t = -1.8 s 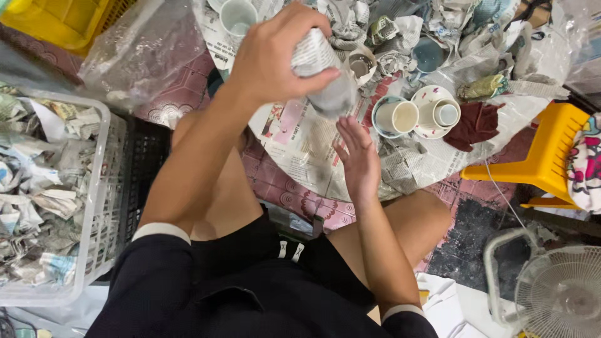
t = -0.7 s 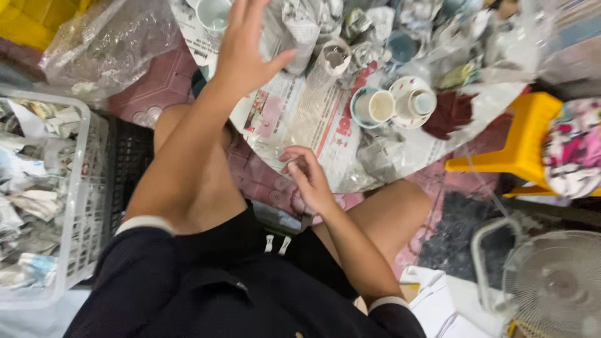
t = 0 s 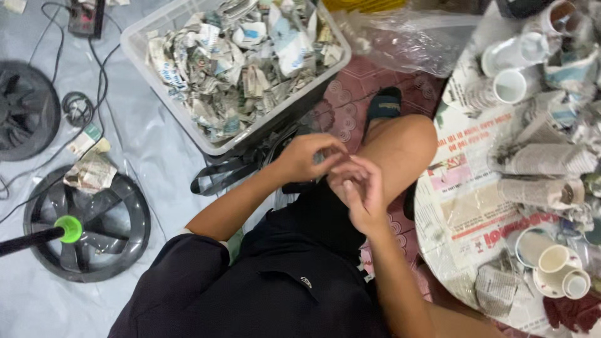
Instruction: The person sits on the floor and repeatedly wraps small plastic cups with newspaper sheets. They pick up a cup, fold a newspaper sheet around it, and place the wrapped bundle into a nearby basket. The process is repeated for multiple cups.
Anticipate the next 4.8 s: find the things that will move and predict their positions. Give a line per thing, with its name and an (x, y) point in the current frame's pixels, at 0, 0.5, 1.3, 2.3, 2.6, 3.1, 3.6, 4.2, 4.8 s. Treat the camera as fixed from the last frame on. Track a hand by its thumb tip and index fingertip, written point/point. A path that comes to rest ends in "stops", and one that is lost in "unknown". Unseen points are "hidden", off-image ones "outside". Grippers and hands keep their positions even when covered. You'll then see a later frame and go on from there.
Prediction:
large newspaper sheet with red and blue headline: hidden hidden (260, 96) (417, 243) (421, 242) (455, 250) (457, 238) (454, 229) (452, 245)
left hand: (339, 158)/(343, 151) (287, 87)/(293, 75) (258, 101)/(262, 102) (446, 228)/(429, 231) (437, 234)/(423, 233) (440, 237)/(428, 237) (447, 229)/(441, 223) (441, 207)/(440, 204) (429, 214)/(428, 214)
right hand: (348, 184)/(355, 160) (304, 174)/(309, 150) (307, 182)/(317, 158) (422, 249)/(422, 250) (425, 247)/(428, 239) (448, 256)/(474, 266) (462, 255)/(466, 259) (453, 265)/(460, 262) (466, 276)/(473, 276)

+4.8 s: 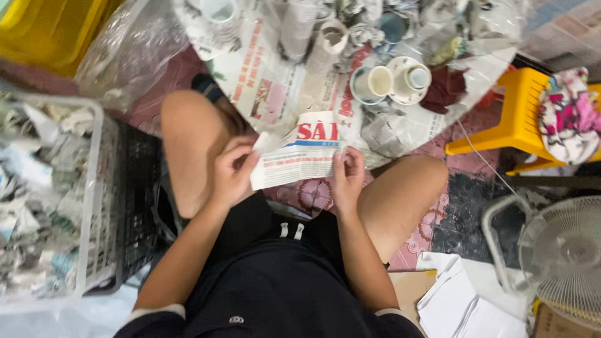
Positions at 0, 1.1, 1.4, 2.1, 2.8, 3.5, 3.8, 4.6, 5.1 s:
large newspaper sheet with red and blue headline: (300, 152) (274, 161) (285, 175) (273, 202) (205, 137) (215, 184) (236, 189) (278, 166) (276, 166)
left hand: (256, 156)/(257, 156) (270, 161)/(269, 162) (281, 165)/(280, 165) (283, 167)/(286, 182) (120, 152)/(132, 150) (250, 172)/(240, 140) (249, 159)/(238, 138) (313, 134)/(307, 129) (310, 137)/(305, 133)
right hand: (337, 157)/(343, 150) (296, 163)/(302, 150) (299, 165)/(310, 136) (294, 178)/(290, 175) (281, 189)/(275, 189) (293, 179)/(287, 178) (348, 138)/(346, 129) (369, 68)/(372, 71) (379, 57)/(372, 61)

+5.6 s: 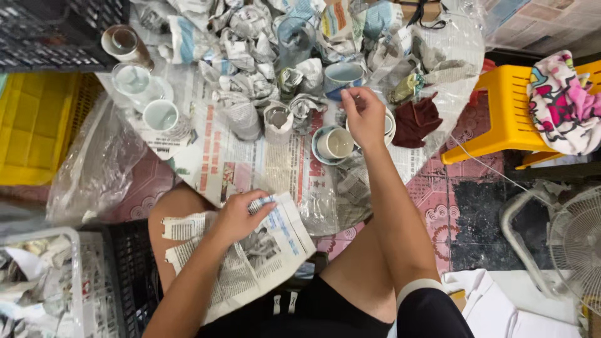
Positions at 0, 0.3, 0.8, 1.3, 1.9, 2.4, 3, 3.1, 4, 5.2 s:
large newspaper sheet with red and blue headline: (244, 253) (223, 266) (201, 270) (196, 261) (215, 253) (206, 257) (230, 245) (233, 242) (204, 248) (229, 257)
blue ceramic cup: (344, 79) (336, 86) (200, 283) (183, 289) (182, 301) (188, 306) (186, 305) (188, 302) (179, 300) (207, 288)
left hand: (274, 205)/(270, 200) (240, 219)/(234, 211) (188, 250)/(169, 247) (237, 314)/(218, 288) (168, 297)/(169, 291) (171, 322)/(185, 304) (219, 309)/(209, 300) (221, 305)/(207, 298) (171, 304)/(146, 297) (202, 293)/(206, 289)
right hand: (343, 93)/(344, 94) (338, 108)/(358, 106) (237, 279)/(226, 257) (223, 280)/(221, 273) (225, 292)/(221, 282) (228, 298)/(222, 289) (259, 265)/(258, 235) (259, 268)/(256, 255) (213, 309)/(201, 297) (233, 252)/(224, 246)

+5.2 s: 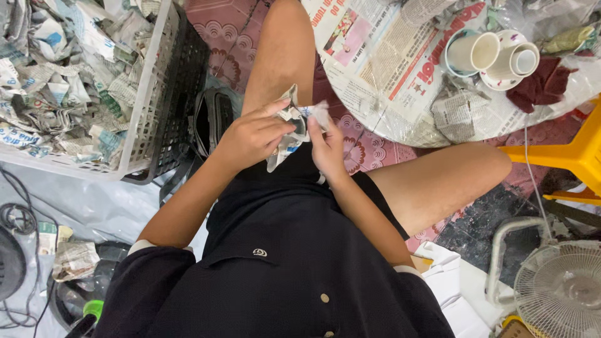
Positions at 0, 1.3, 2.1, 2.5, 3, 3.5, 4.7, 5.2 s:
large newspaper sheet with red and blue headline: (293, 127) (331, 121) (409, 84) (415, 63) (414, 44) stops
narrow newspaper strip: hidden hidden hidden hidden hidden hidden (214, 103) (351, 140)
left hand: (281, 131)/(291, 128) (330, 144)/(335, 108) (397, 97)/(437, 54) (408, 82)/(442, 32) (292, 85)/(300, 58) (130, 86)/(113, 70) (191, 78)/(191, 73) (351, 138)/(357, 122)
right hand: (310, 119)/(304, 110) (341, 147)/(341, 124) (420, 94)/(391, 83) (423, 113)/(400, 94) (343, 91)/(327, 83) (212, 109)/(203, 113) (243, 121)/(238, 103) (358, 139)/(363, 144)

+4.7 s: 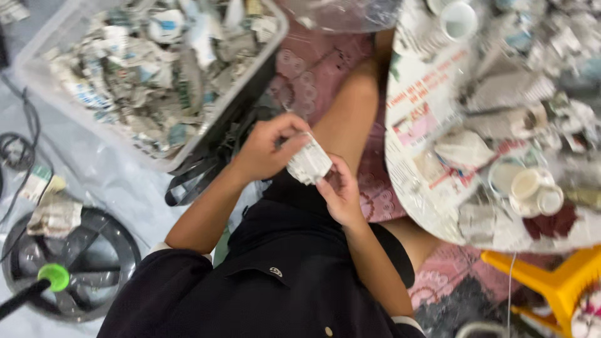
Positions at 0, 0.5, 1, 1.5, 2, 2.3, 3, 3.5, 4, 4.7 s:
narrow newspaper strip: (307, 159) (394, 221) (382, 198) (391, 208) (393, 206) (411, 204) (409, 211) (402, 216) (412, 172) (430, 152)
left hand: (305, 138)/(306, 133) (400, 224)/(409, 213) (391, 175)/(390, 184) (389, 200)/(392, 194) (385, 195)/(385, 190) (389, 198)/(393, 188) (403, 224)/(415, 207) (389, 224)/(392, 218) (417, 123)/(415, 121) (437, 134)/(441, 112)
right hand: (319, 178)/(321, 161) (396, 220)/(398, 225) (387, 212)/(386, 208) (386, 215)/(395, 222) (397, 216)/(403, 226) (415, 225)/(417, 233) (400, 217)/(414, 220) (418, 231)/(412, 215) (412, 214)/(410, 211) (484, 97)/(497, 81)

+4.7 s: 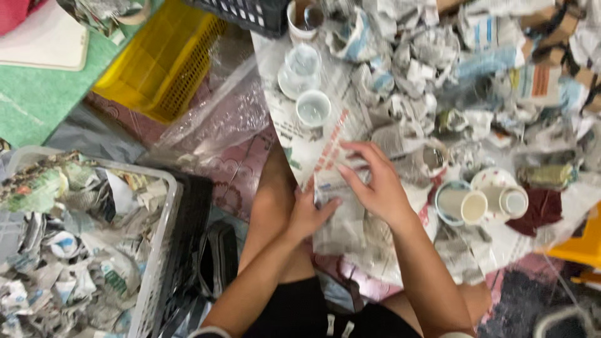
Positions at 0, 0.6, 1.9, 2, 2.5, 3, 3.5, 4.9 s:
narrow newspaper strip: (340, 223) (336, 215) (291, 306) (290, 303) (298, 309) (290, 309) (288, 315) (276, 312)
small clear glass: (311, 16) (311, 16) (296, 256) (291, 261) (296, 264) (289, 266) (291, 274) hidden
left hand: (338, 200)/(329, 178) (336, 202)/(337, 194) (285, 294)/(263, 291) (275, 287)/(261, 285) (288, 280)/(274, 268) (283, 286)/(273, 276) (281, 294)/(279, 284) (266, 297)/(267, 282)
right hand: (342, 170)/(345, 148) (290, 69)/(295, 33) (300, 271)/(304, 256) (300, 275)/(302, 261) (306, 270)/(305, 258) (303, 272)/(304, 240) (298, 285)/(304, 261) (280, 300)/(276, 287)

